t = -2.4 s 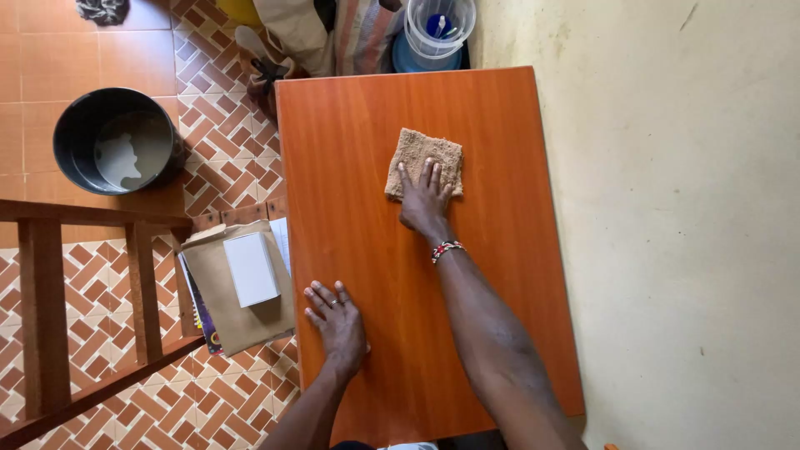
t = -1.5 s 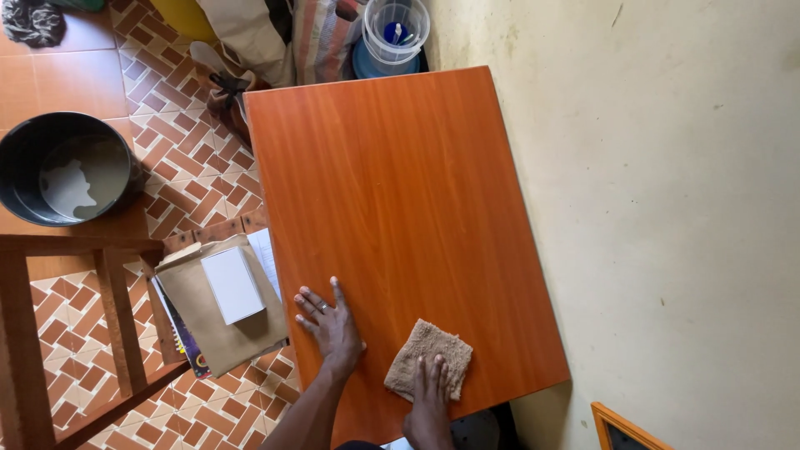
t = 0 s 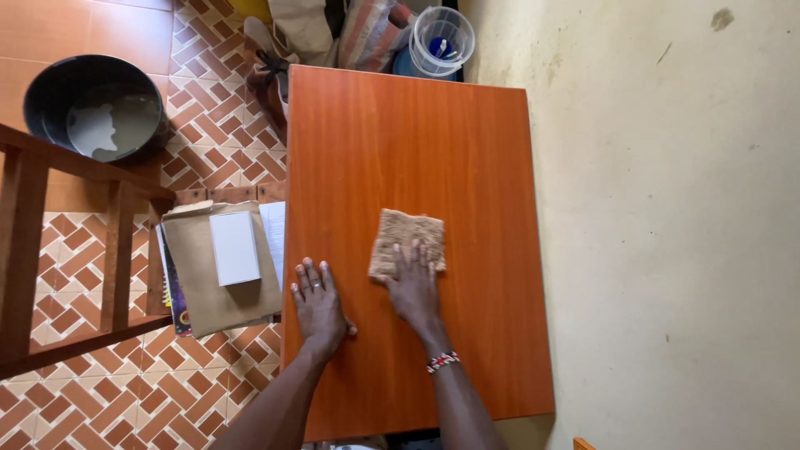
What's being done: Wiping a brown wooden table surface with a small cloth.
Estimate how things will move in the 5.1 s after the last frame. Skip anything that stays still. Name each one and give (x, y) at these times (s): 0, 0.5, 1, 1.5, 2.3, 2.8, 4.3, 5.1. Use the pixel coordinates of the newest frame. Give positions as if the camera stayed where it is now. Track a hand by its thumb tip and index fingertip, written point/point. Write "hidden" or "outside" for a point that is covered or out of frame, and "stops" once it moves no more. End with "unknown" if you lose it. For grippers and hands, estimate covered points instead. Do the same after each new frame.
small beige cloth: (408, 245) (386, 312) (387, 233) (413, 160) (424, 224) (456, 363) (362, 183) (425, 329)
left hand: (353, 334)/(319, 263) (333, 312)/(319, 258) (349, 323)/(321, 256) (348, 331)/(339, 252) (348, 331)/(340, 250) (347, 326)/(337, 247) (338, 315)/(334, 246) (341, 294)/(341, 249)
right hand: (381, 276)/(399, 243) (361, 344)/(371, 314) (349, 253)/(366, 225) (381, 174)/(394, 149) (387, 260)/(407, 221) (419, 382)/(452, 356) (336, 223)/(344, 185) (389, 354)/(418, 327)

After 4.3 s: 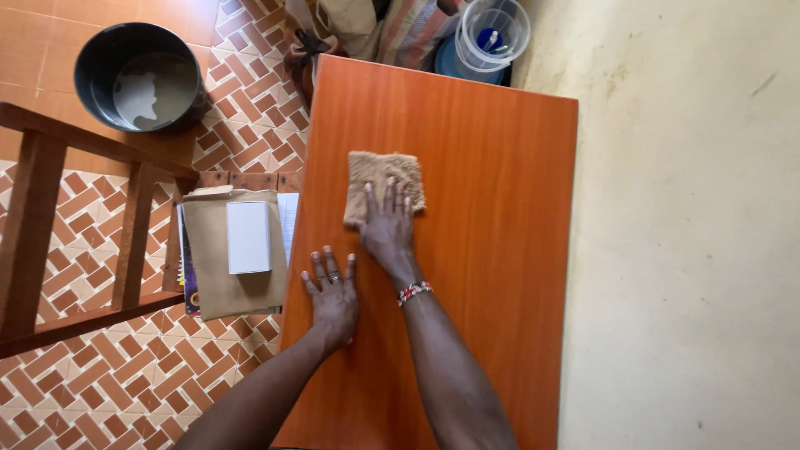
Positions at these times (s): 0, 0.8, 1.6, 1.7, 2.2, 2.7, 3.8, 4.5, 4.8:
small beige cloth: (384, 189) (436, 355) (413, 166) (427, 151) (495, 186) (444, 360) (357, 164) (389, 198) (488, 218)
left hand: (345, 329)/(347, 255) (350, 306)/(354, 259) (340, 309)/(351, 260) (339, 311)/(351, 259) (333, 302)/(352, 256) (336, 315)/(350, 257) (335, 300)/(346, 259) (344, 326)/(346, 255) (351, 333)/(347, 251)
right hand: (351, 230)/(364, 189) (394, 376)/(428, 350) (381, 195)/(395, 159) (396, 176)/(413, 144) (453, 207)/(487, 180) (416, 381)/(448, 359) (342, 205)/(341, 168) (363, 230)/(373, 197) (461, 241)/(481, 214)

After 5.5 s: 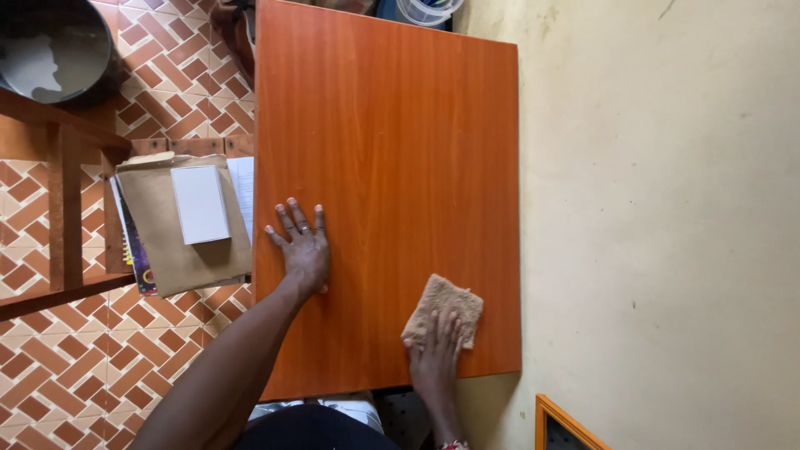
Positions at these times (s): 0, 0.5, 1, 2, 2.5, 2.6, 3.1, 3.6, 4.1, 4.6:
small beige cloth: (444, 315) (434, 191) (443, 315) (492, 308) (369, 281) (385, 260) (395, 307) (384, 241) (354, 109) (461, 75)
left hand: (326, 286)/(315, 206) (330, 289)/(315, 207) (327, 286)/(316, 205) (331, 291)/(315, 210) (332, 285)/(315, 209) (332, 288)/(316, 209) (343, 237)/(320, 212) stops
right hand: (408, 338)/(438, 310) (390, 215)/(422, 186) (405, 326)/(440, 310) (451, 337)/(485, 305) (329, 314)/(358, 275) (351, 284)/(375, 252) (373, 325)/(402, 298) (361, 240)/(381, 214) (328, 110)/(346, 78) (443, 58)/(467, 44)

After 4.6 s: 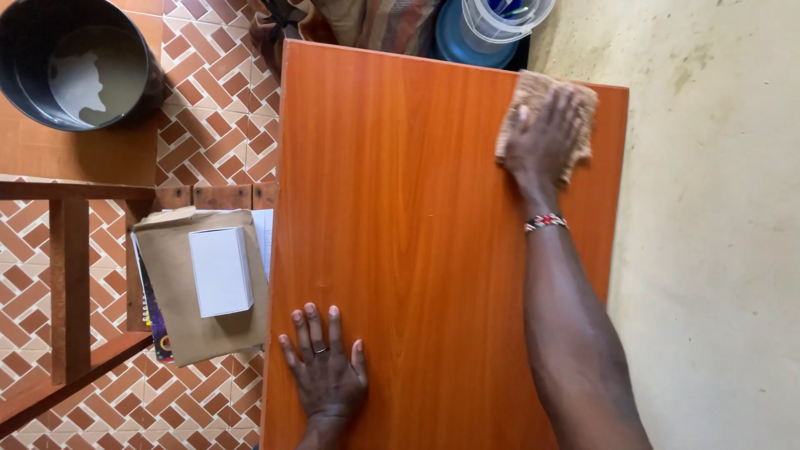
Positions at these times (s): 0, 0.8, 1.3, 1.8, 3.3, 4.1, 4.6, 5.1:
small beige cloth: (546, 126) (478, 324) (496, 132) (322, 179) (321, 112) (474, 158) (332, 83) (324, 81)
right hand: (523, 104)/(559, 83) (455, 341)/(494, 319) (469, 120)/(517, 99) (304, 209)/(301, 158) (280, 138)/(284, 92) (424, 162)/(463, 139) (291, 86)/(302, 46) (272, 90)/(299, 49)

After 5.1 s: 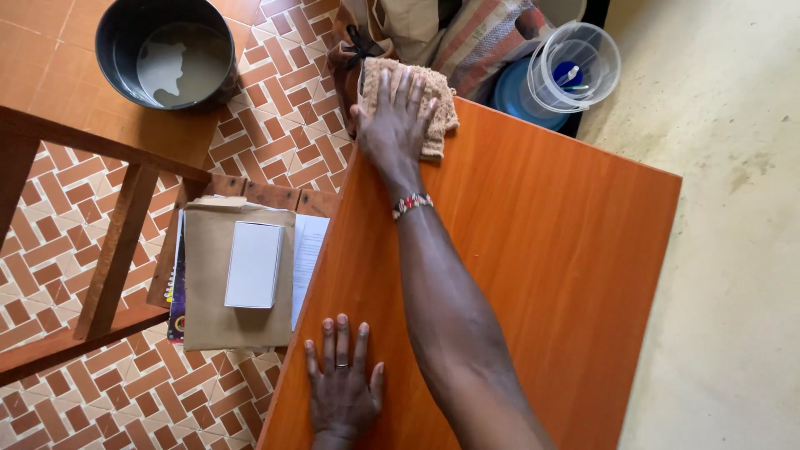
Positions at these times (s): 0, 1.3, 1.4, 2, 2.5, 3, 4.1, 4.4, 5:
small beige cloth: (406, 108) outside outside (323, 421) (363, 259) (407, 180) (424, 177) (438, 125) (367, 410)
left hand: (381, 366)/(360, 325) (373, 347)/(359, 307) (359, 351)/(345, 310) (365, 443)/(320, 399) (407, 276)/(364, 226) (438, 216)/(417, 153) (462, 198)/(424, 141) (475, 161)/(456, 94) (386, 446)/(378, 392)
right hand: (359, 104)/(392, 74) outside outside/(326, 435) outside (450, 449)/(489, 447) outside (454, 448)/(493, 445) (453, 448)/(494, 445) (458, 444)/(499, 441)

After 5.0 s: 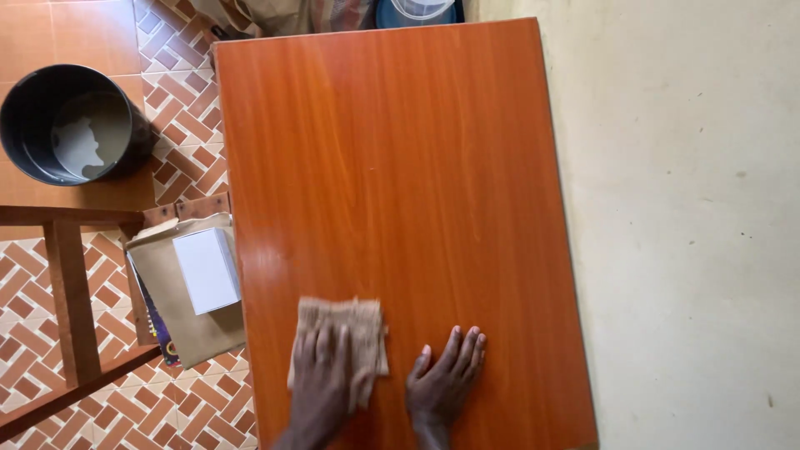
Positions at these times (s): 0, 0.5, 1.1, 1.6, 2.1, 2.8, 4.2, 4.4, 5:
small beige cloth: (339, 350) (289, 213) (246, 79) (332, 177) (328, 323) (319, 173) (326, 331) (288, 229) (353, 62)
left hand: (369, 375)/(341, 331) (323, 188)/(266, 178) (274, 48)/(217, 39) (370, 187)/(343, 147) (372, 318)/(323, 287) (358, 160)/(305, 138) (374, 333)/(320, 298) (332, 219)/(277, 192) (391, 64)/(360, 23)
right hand: (429, 346)/(461, 328) (426, 347)/(458, 329) (428, 348)/(460, 329) (426, 344)/(459, 324) (433, 347)/(465, 331) (452, 260)/(479, 243) (458, 247)/(485, 232) stops

